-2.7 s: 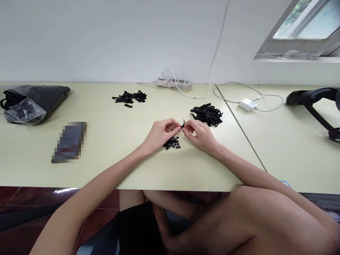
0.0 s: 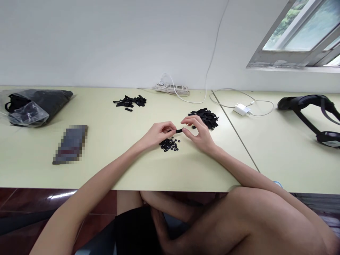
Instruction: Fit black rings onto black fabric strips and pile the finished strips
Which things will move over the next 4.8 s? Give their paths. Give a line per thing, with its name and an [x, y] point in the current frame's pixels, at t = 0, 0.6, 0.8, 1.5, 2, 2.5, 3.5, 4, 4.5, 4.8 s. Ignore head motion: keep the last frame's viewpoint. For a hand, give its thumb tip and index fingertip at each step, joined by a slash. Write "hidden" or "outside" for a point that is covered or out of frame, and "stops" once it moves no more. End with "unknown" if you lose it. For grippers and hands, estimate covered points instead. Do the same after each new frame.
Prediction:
black fabric strip: [178, 131] [179, 137] [179, 137] [207, 118] [216, 116] hidden hidden hidden hidden hidden
black fabric strip: [129, 109] [129, 109] [129, 109] [129, 109] [129, 109] [130, 110] [139, 112] [181, 129] [184, 129] [184, 128]
left hand: [178, 131]/[176, 134] [175, 139]/[175, 141] [175, 139]/[175, 141] [171, 129]/[168, 132] [181, 150]/[181, 151] [135, 114]/[135, 109] [139, 113]/[138, 113] [183, 129]/[179, 128] [184, 129]/[179, 131] [182, 129]/[181, 127]
right hand: [183, 129]/[181, 126] [177, 139]/[177, 140] [177, 139]/[177, 140] [201, 115]/[201, 114] [212, 113]/[212, 111] [208, 114]/[207, 112] [199, 117]/[197, 118] [179, 136]/[181, 136] [180, 133]/[184, 139] [180, 133]/[184, 137]

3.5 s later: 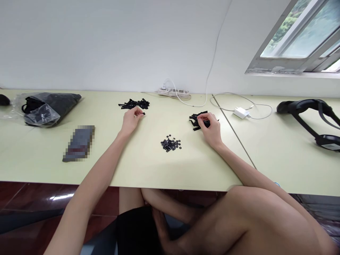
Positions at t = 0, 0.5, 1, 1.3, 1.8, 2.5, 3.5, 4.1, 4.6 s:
black fabric strip: [142, 114] [182, 129] [184, 129] [185, 128] [185, 130] [183, 128] [185, 131] [186, 132] [183, 131]
left hand: [143, 115]/[142, 115] [184, 130]/[180, 129] [185, 130]/[180, 132] [183, 130]/[182, 129] [181, 135]/[183, 132] [177, 123]/[174, 126] [184, 136]/[183, 137] stops
right hand: [200, 120]/[198, 120] [180, 137]/[182, 137] [181, 134]/[185, 140] [182, 134]/[185, 138] [182, 132]/[184, 136] [187, 130]/[189, 139] [187, 130]/[190, 139] [186, 132]/[188, 135] [185, 132]/[185, 136]

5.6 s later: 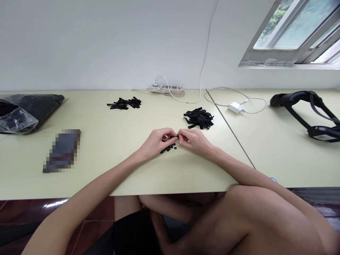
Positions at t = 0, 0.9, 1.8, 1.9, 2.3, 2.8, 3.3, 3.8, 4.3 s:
black fabric strip: [177, 137] [174, 125] [180, 134] [181, 134] [180, 138] [202, 117] hidden hidden hidden
left hand: [178, 138]/[178, 141] [172, 127]/[168, 130] [177, 135]/[175, 139] [176, 136]/[174, 139] [172, 138]/[170, 142] [176, 142]/[176, 139] [167, 130]/[170, 131] [125, 113]/[122, 104] [120, 111]/[122, 109]
right hand: [182, 137]/[184, 142] [178, 134]/[177, 138] [176, 135]/[176, 133] [176, 135]/[175, 134] [175, 140]/[175, 139] [196, 115]/[197, 114] [202, 115]/[201, 110] [195, 118]/[191, 117] [195, 119]/[191, 119]

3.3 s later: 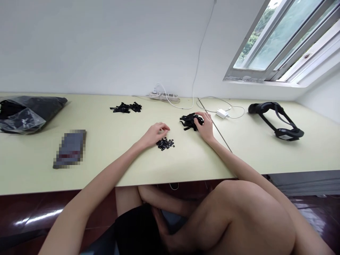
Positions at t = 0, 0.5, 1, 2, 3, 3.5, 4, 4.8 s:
black fabric strip: hidden hidden [124, 114] [164, 119] [171, 124] [168, 125] [166, 128] [170, 133]
left hand: [167, 130]/[169, 132] [128, 116]/[125, 108] [123, 114]/[125, 112] [163, 121]/[160, 120] [168, 128]/[165, 130] [168, 129]/[167, 131] [171, 131]/[168, 134] [172, 134]/[170, 136]
right hand: [196, 118]/[194, 115] [190, 121]/[187, 121] [190, 122]/[187, 122] [182, 128]/[178, 130] [171, 126]/[170, 122] [166, 130]/[170, 133] [170, 131]/[169, 134] [172, 134]/[173, 138]

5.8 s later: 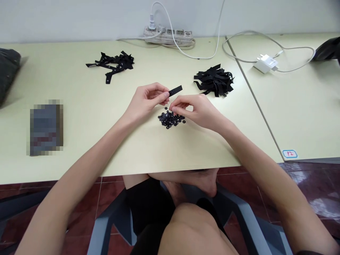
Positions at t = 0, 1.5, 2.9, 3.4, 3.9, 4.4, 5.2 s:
black fabric strip: [173, 91] [224, 66] hidden hidden hidden hidden hidden
black fabric strip: hidden hidden [177, 94] [168, 91] [180, 95] [178, 103] [177, 102]
left hand: [176, 94]/[170, 97] [148, 83]/[140, 89] [178, 97]/[174, 101] [172, 95]/[165, 91] [179, 103]/[175, 100] [180, 101]/[173, 108] [182, 104]/[176, 111]
right hand: [173, 109]/[171, 113] [222, 59]/[220, 64] [179, 94]/[179, 93] [184, 90]/[184, 90] [189, 89]/[186, 89] [175, 104]/[178, 108] [175, 107]/[179, 110]

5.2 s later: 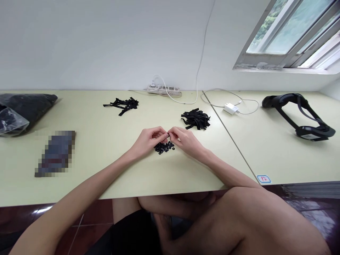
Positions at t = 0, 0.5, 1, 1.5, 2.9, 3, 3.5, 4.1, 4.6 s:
black fabric strip: [168, 134] [169, 135] [168, 124] [164, 130] [171, 137] [173, 137] [202, 115] hidden hidden
black fabric strip: hidden hidden hidden hidden hidden hidden hidden [126, 115] [119, 117]
left hand: [171, 136]/[168, 140] [172, 137]/[169, 141] [165, 129]/[164, 131] [162, 128]/[162, 131] [165, 140]/[164, 145] [166, 139]/[164, 143] [127, 117]/[126, 111] [124, 117]/[125, 113] [115, 108]/[113, 107]
right hand: [167, 137]/[170, 139] [168, 138]/[171, 141] [169, 131]/[173, 139] [165, 138]/[162, 135] [165, 140]/[167, 143] [166, 138]/[167, 141] [200, 115]/[198, 114] [203, 113]/[200, 107] [202, 115]/[197, 111]

